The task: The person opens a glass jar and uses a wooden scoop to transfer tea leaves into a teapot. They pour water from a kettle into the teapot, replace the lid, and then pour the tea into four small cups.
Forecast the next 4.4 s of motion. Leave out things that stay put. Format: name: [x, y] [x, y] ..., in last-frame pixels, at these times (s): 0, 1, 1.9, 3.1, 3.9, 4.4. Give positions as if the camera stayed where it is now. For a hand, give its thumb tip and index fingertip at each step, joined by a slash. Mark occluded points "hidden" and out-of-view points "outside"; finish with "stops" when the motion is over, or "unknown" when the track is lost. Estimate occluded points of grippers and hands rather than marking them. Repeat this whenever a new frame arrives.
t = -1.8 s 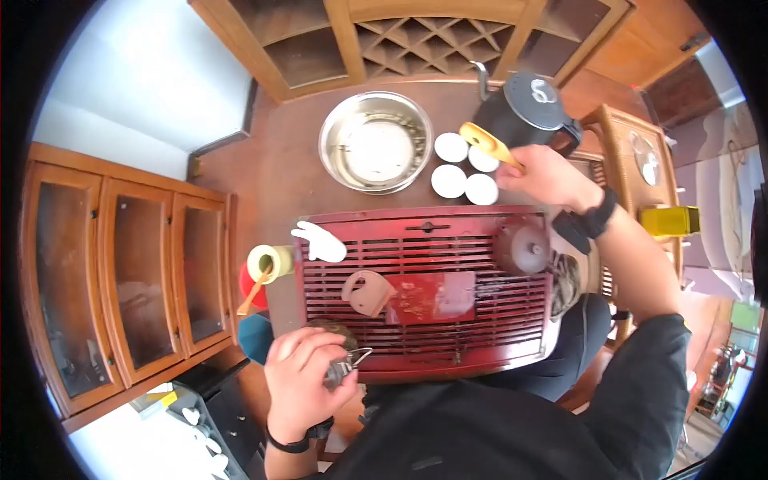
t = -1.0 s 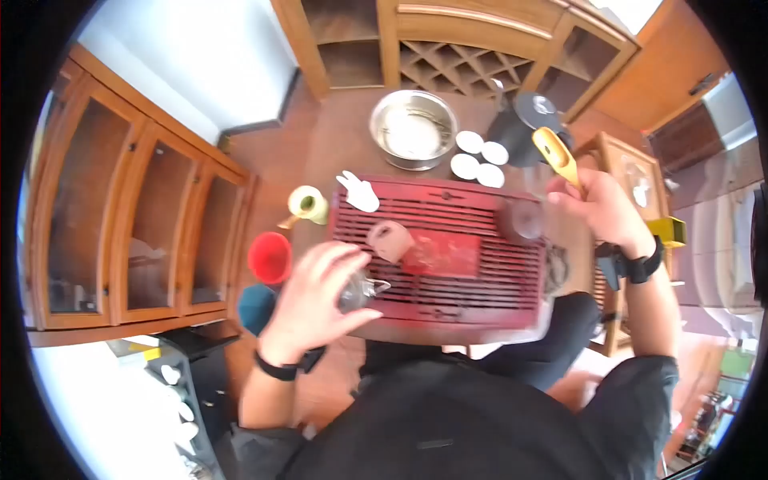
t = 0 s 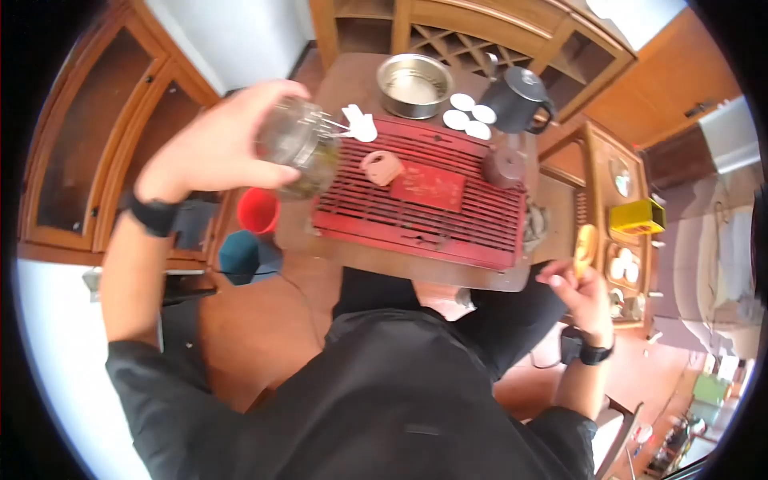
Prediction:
glass jar of tea leaves: [300, 146] [332, 58] [347, 80] stops
wooden tea scoop: [584, 251] [595, 261] [600, 252] [595, 304] [590, 284] [570, 237]
left hand: [278, 172]/[303, 97] [336, 57]/[341, 30] [338, 84]/[354, 50] [296, 212]/[282, 190] [300, 194]/[287, 168] [331, 190]/[326, 164]
right hand: [548, 280]/[549, 278] [565, 268]/[574, 284] [576, 253]/[578, 265] [574, 309]/[571, 321] [571, 288]/[568, 295] [542, 258]/[549, 256]

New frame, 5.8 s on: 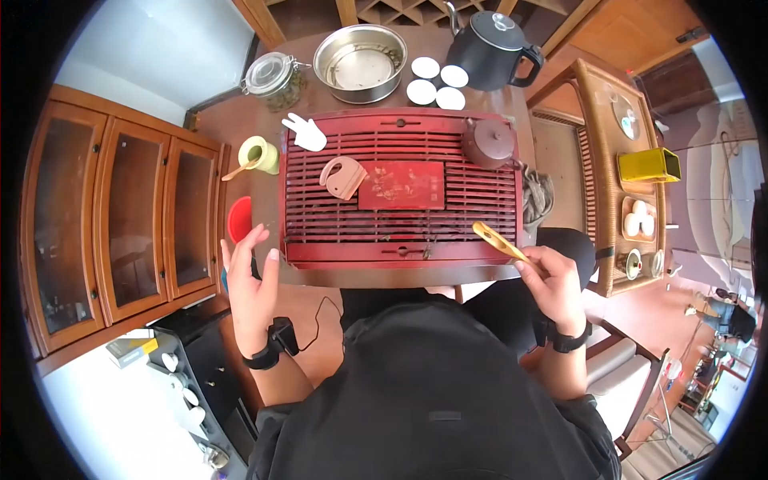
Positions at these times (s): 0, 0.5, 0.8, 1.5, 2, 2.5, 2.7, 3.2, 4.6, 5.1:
wooden tea scoop: [499, 242] [489, 237] [495, 228] [570, 134] [533, 113] [501, 97] [498, 94] [602, 107] [448, 166] [465, 160]
brown clay teapot lid: [494, 138] [494, 138] [494, 138] [494, 138] [494, 138] [488, 136] [488, 137] [522, 135] [350, 241] [305, 250]
left hand: [273, 254]/[263, 227] [289, 251]/[272, 222] [293, 247]/[273, 219] [284, 252]/[266, 222] [292, 261]/[269, 226] [283, 252]/[261, 222] [286, 255]/[263, 224] [304, 255]/[281, 220] [357, 248]/[350, 221] [317, 257]/[309, 237]
right hand: [520, 265]/[522, 254] [513, 263]/[513, 249] [518, 257]/[519, 245] [536, 173]/[549, 172] [514, 158]/[530, 156] [499, 142]/[515, 142] [496, 138]/[511, 138] [542, 135]/[563, 152] [452, 200]/[446, 208] [465, 187]/[457, 194]

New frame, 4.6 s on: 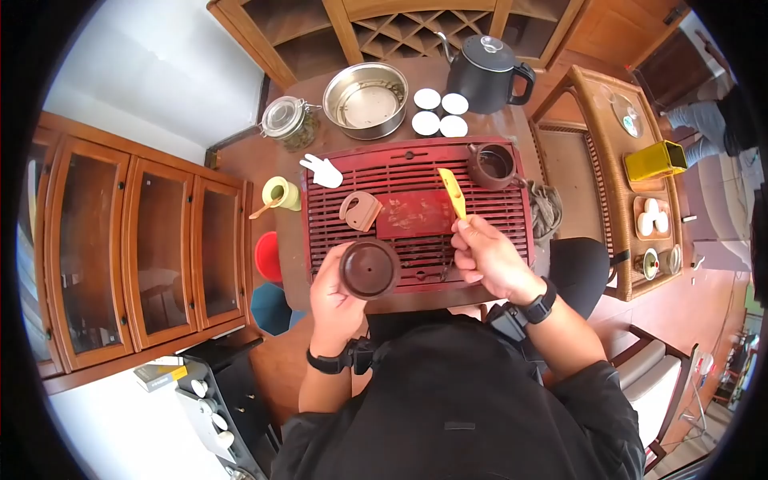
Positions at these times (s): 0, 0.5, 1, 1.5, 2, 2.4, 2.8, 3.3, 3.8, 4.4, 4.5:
wooden tea scoop: [454, 193] [469, 185] [483, 170] [489, 176] [497, 172] [507, 163] [511, 172] [506, 174] [518, 158] [506, 168] [506, 168]
brown clay teapot lid: [370, 269] [330, 279] [338, 277] stops
left hand: [375, 275]/[368, 251] [340, 285]/[332, 267] [347, 283]/[341, 266] [351, 283]/[345, 265] [350, 285]/[343, 267] [351, 284]/[344, 266] [349, 285]/[342, 268] [348, 283]/[335, 262] [348, 284]/[334, 262] [348, 287]/[341, 269] [349, 285]/[342, 268]
right hand: [460, 225]/[455, 232] [471, 210]/[465, 218] [488, 198]/[477, 201] [500, 208]/[489, 206] [510, 200]/[498, 199] [522, 195]/[521, 178] [528, 202]/[527, 187] [530, 204]/[529, 189] [535, 193]/[537, 173] [528, 202]/[526, 181] [531, 199]/[532, 178]

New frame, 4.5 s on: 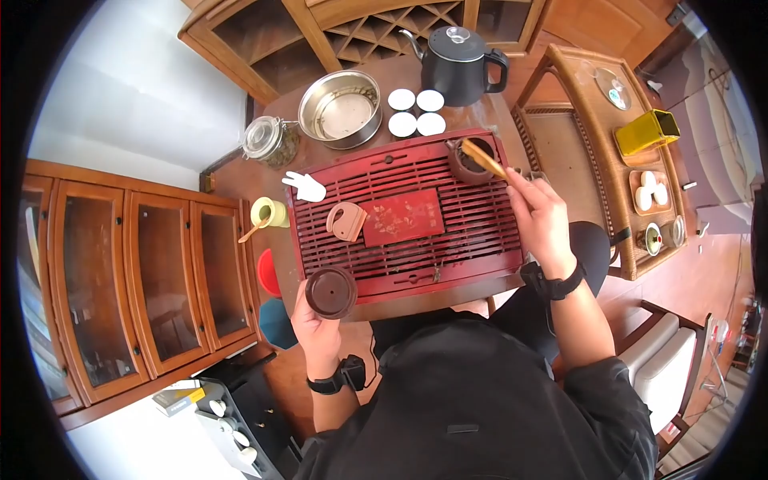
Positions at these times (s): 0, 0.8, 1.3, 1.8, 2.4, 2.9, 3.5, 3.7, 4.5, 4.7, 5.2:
wooden tea scoop: [485, 161] [479, 168] [494, 161] [500, 159] [494, 165] [489, 167] [505, 162] [512, 165] [502, 168] stops
brown clay teapot lid: [331, 293] [330, 292] [330, 291] [329, 291] [330, 291] [329, 291] [306, 276] [309, 274] [317, 273] stops
left hand: [339, 297]/[331, 281] [338, 296]/[322, 275] [338, 296]/[330, 279] [337, 297]/[328, 281] [338, 297]/[329, 282] [337, 296]/[329, 279] [311, 285]/[300, 269] [314, 285]/[304, 269] [321, 281]/[315, 268] stops
right hand: [515, 190]/[512, 167] [509, 198]/[505, 179] [519, 189]/[525, 181] [523, 184]/[528, 175] [528, 191]/[526, 177] [520, 204]/[515, 187] [534, 203]/[532, 189] [539, 208]/[539, 195] [533, 212]/[533, 199] stops

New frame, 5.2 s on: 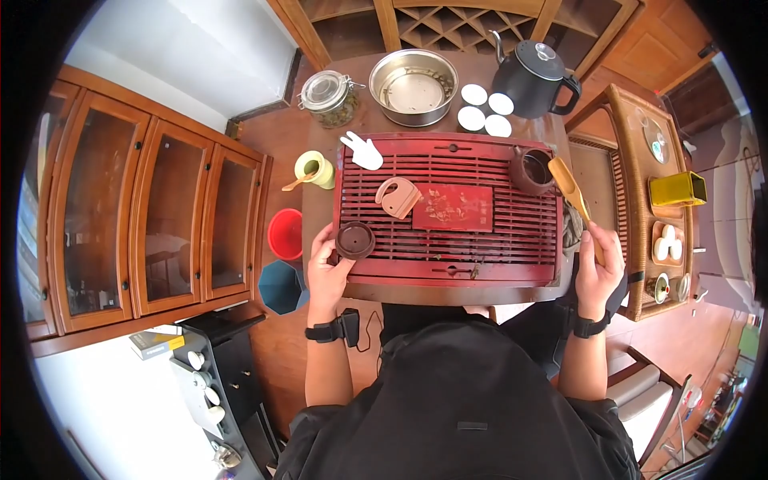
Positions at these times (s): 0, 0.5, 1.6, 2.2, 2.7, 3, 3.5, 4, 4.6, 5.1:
wooden tea scoop: [570, 190] [569, 188] [589, 171] [573, 163] [580, 172] [574, 179] [572, 178] [592, 168] [627, 191] [635, 230]
left hand: [356, 253]/[350, 238] [356, 254]/[349, 241] [299, 250]/[313, 238] [298, 249]/[307, 233] [312, 240]/[308, 234] stops
right hand: [585, 235]/[590, 224] [585, 232]/[589, 221] [594, 224]/[599, 201] [600, 198]/[602, 190] [608, 203]/[611, 196] [600, 209]/[604, 200] [597, 208]/[601, 199] [622, 193]/[619, 186] [653, 226]/[649, 219] [659, 259]/[651, 257]

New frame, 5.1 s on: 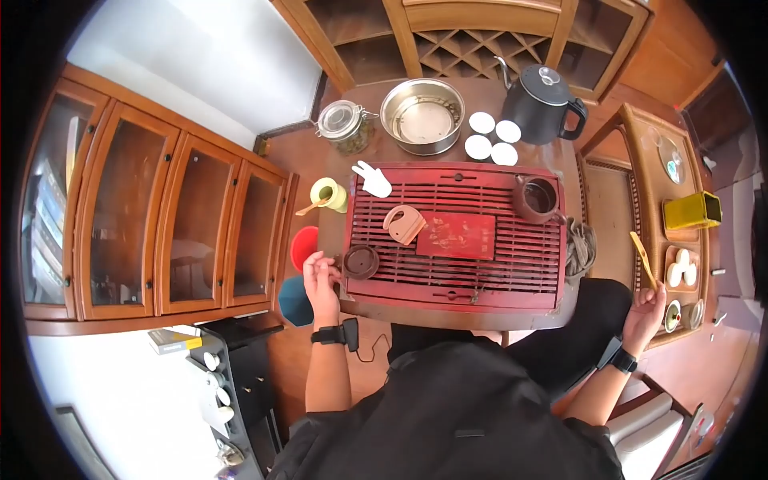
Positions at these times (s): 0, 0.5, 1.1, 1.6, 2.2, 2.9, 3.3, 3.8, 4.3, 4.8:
glass jar of tea leaves: [344, 126] [344, 126] [344, 126] [351, 129] [260, 113] [418, 239] [440, 209] [455, 197] [456, 200] [457, 206]
wooden tea scoop: [642, 257] [642, 255] [646, 256] [646, 252] [648, 253] [588, 332] [578, 298] [563, 280] [559, 321] [556, 332]
brown clay teapot: [536, 199] [536, 199] [536, 199] [536, 199] [536, 199] [536, 199] [536, 199] [533, 201] [532, 240] [519, 257]
left hand: [321, 263]/[321, 253] [248, 191]/[243, 168] [328, 144]/[336, 98] [339, 139]/[354, 101] [250, 132]/[259, 72] [395, 275]/[446, 211] [426, 241]/[464, 177] [446, 221]/[477, 163] [444, 223]/[477, 169] [444, 228]/[479, 177]
right hand: [665, 287]/[657, 285] [664, 282]/[655, 287] [664, 288]/[659, 279] [666, 282]/[656, 277] [665, 287]/[660, 277] [641, 286]/[623, 304] [608, 229]/[594, 235] [569, 214]/[559, 226] [551, 260]/[544, 277] [539, 276]/[535, 295]

